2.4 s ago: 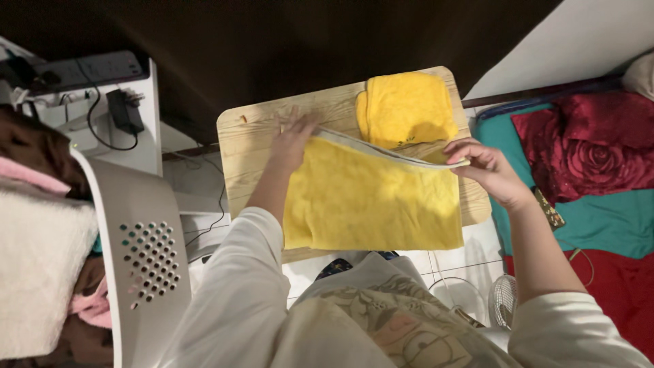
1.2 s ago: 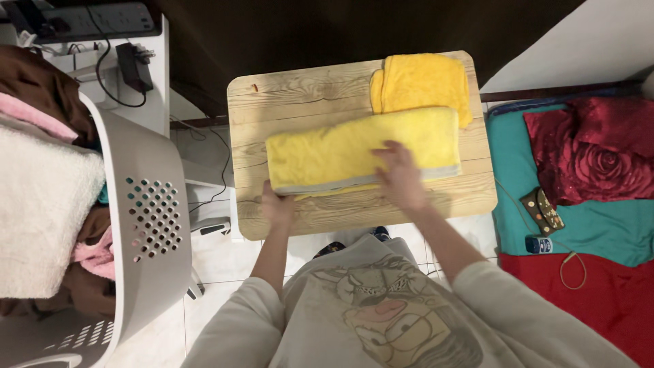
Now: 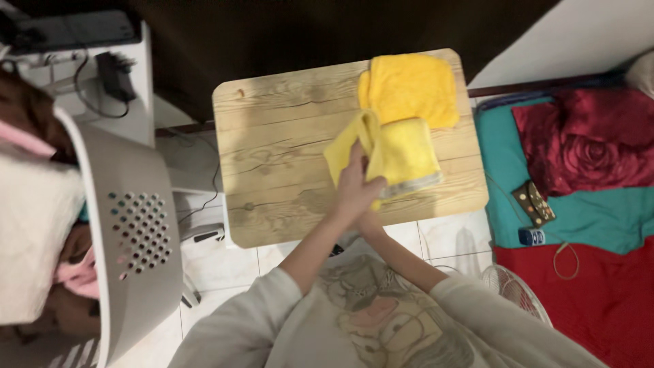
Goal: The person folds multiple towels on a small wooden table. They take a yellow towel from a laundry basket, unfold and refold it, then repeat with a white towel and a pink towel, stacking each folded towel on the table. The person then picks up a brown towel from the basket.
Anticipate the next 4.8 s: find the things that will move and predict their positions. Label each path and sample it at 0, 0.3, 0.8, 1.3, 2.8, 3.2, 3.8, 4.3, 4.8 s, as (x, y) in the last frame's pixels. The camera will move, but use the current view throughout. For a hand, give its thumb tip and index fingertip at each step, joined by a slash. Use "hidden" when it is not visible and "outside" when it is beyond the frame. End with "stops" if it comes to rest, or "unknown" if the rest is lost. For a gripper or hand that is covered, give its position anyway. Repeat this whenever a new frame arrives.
light yellow towel: (384, 155) (381, 155) (372, 170) (359, 164) (382, 100) (394, 107) (412, 92) stops
white towel: (33, 235) (33, 235) (33, 235) (33, 235) (33, 235) (33, 235) (33, 235) outside (52, 230)
left hand: (380, 180)/(359, 141) (413, 172)/(406, 132) (364, 176)/(340, 152) (336, 160)/(324, 160) (357, 94)/(358, 61) (348, 130)/(343, 111) (137, 307)/(124, 297) (17, 358)/outside (63, 353)/outside
right hand: (344, 191)/(350, 171) (371, 192)/(376, 182) (395, 176)/(399, 178) (387, 152)/(390, 151) (393, 70)/(393, 43) (372, 98)/(369, 71) (140, 290)/(115, 272) (44, 294)/(13, 267) (133, 207)/(107, 189)

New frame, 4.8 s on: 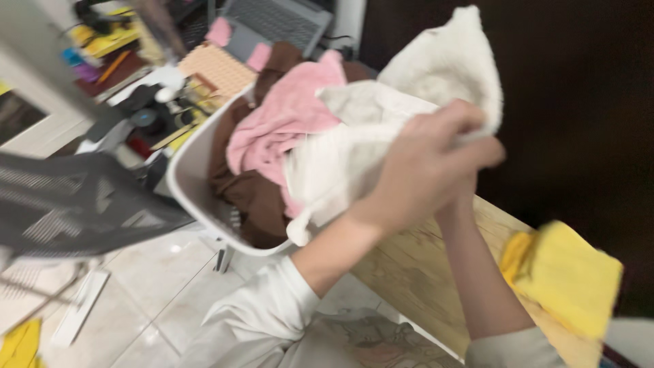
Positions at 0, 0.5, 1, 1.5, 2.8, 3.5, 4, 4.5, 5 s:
white towel: (383, 128) (498, 251) (508, 227) (522, 237) (484, 225) (467, 234) (461, 228) (519, 224) (487, 209)
left hand: (477, 162)/(489, 151) (546, 191)/(563, 178) (523, 203)/(491, 175) (572, 190)/(563, 177) (419, 173)/(429, 170) (434, 228)/(441, 208) (455, 220)/(474, 202) (465, 223)/(473, 205) (467, 193)/(463, 178)
right hand: (429, 148)/(425, 130) (563, 193)/(537, 192) (585, 201)/(568, 191) (564, 215)/(573, 202) (580, 238)/(585, 228) (539, 281)/(560, 285) (515, 268)/(531, 254) outside/(605, 211) (525, 214)/(520, 214)

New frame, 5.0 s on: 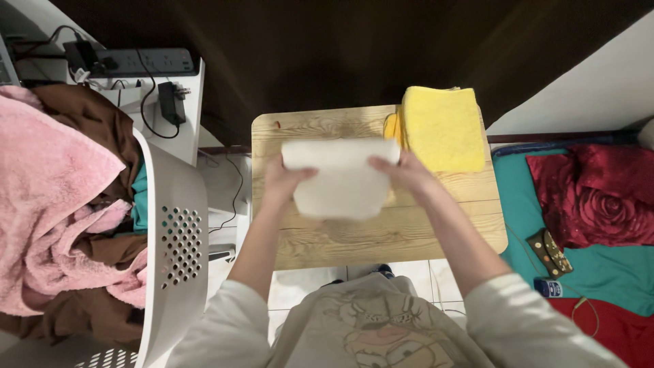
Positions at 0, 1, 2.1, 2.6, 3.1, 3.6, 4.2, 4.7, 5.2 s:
white towel: (340, 176) (343, 185) (427, 123) (445, 170) stops
pink towel: (53, 199) (53, 199) (53, 199) (53, 199) (53, 199) (74, 254) outside (167, 232) (218, 256)
left hand: (315, 172)/(304, 156) (316, 197)/(318, 198) (388, 135)/(379, 126) (362, 163)/(345, 145) (156, 244)/(145, 237) (55, 286)/(22, 280) (90, 265)/(114, 243) (166, 277)/(177, 223) (352, 128)/(287, 89)
right hand: (370, 162)/(369, 159) (374, 195)/(388, 170) (459, 156)/(467, 120) (422, 153)/(429, 121) (234, 232)/(209, 213) (142, 278)/(120, 255) (105, 276)/(71, 265) (240, 141)/(174, 122) (369, 101)/(344, 103)

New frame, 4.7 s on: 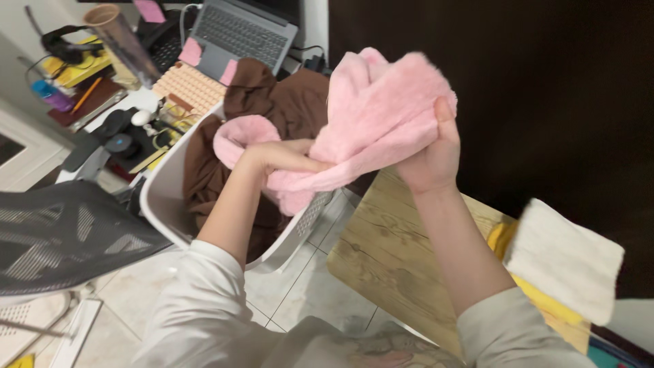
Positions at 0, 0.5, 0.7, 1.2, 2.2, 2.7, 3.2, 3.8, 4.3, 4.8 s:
pink towel: (370, 128) (358, 178) (372, 185) (460, 181) (488, 142) (447, 203) (446, 204) (446, 193) (434, 201) (421, 213)
left hand: (330, 167)/(341, 150) (517, 138)/(478, 94) (493, 133)/(482, 146) (467, 111)/(458, 102) (466, 62)/(462, 40) (385, 223)/(379, 211) (380, 236)/(377, 224) (449, 232)/(447, 208) (390, 225)/(402, 221) (370, 250)/(386, 250)
right hand: (447, 97)/(409, 73) (535, 133)/(511, 127) (530, 170)/(525, 162) (562, 177)/(542, 175) outside/(641, 118) (497, 270)/(505, 286) (484, 278)/(487, 274) (478, 243)/(467, 231) (513, 219)/(481, 211) (484, 204)/(487, 199)

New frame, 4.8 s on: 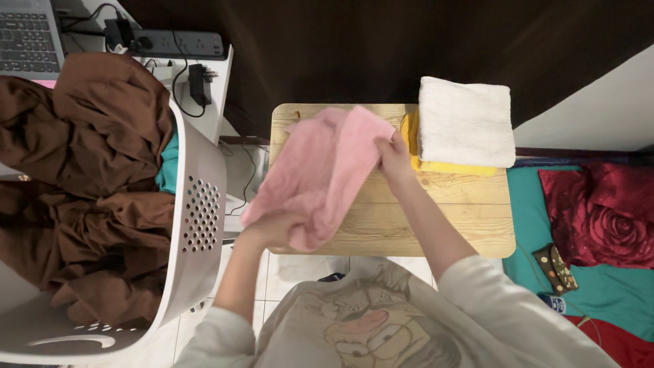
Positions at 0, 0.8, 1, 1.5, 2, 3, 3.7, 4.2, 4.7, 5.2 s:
pink towel: (322, 174) (312, 190) (324, 194) (306, 191) (318, 181) (370, 159) (353, 186) (351, 161) (378, 192) (359, 147)
left hand: (290, 237)/(306, 227) (355, 164)/(356, 156) (331, 151)/(329, 148) (368, 126)/(364, 108) (349, 101)/(355, 86) (283, 115)/(278, 107) (343, 108)/(356, 101) (308, 120)/(308, 112) (347, 149)/(347, 139) (330, 102)/(325, 101)
right hand: (376, 139)/(378, 129) (373, 157)/(363, 163) (399, 142)/(394, 144) (374, 147)/(375, 148) (358, 177)/(365, 157) (483, 157)/(473, 157) (405, 175)/(393, 152) (413, 158)/(427, 154) (412, 199)/(424, 188) (413, 173)/(426, 150)

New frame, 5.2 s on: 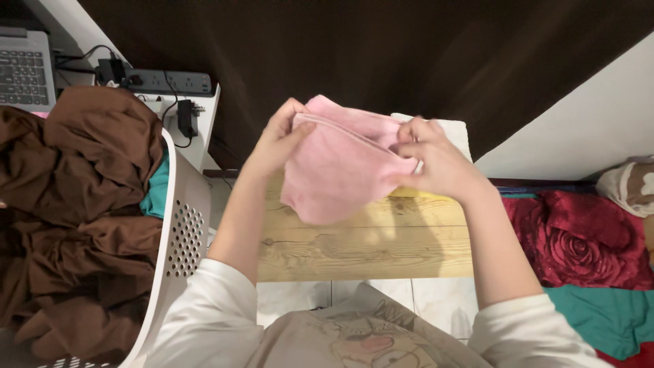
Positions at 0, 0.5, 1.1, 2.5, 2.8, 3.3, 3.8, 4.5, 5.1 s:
pink towel: (342, 162) (346, 129) (344, 199) (336, 181) (338, 183) (330, 160) (336, 149) (333, 150) (322, 171)
left hand: (314, 124)/(309, 124) (302, 97)/(298, 97) (306, 254)/(304, 244) (302, 156)/(288, 152) (311, 185)/(295, 189) (302, 167)/(296, 170) (309, 162)/(290, 154) (329, 161)/(327, 142) (303, 176)/(293, 178)
right hand: (392, 181)/(401, 160) (388, 103)/(399, 83) (381, 250)/(375, 236) (366, 176)/(380, 171) (368, 177)/(383, 169) (361, 168)/(365, 147) (342, 161)/(349, 138) (332, 158)/(335, 136) (341, 182)/(341, 165)

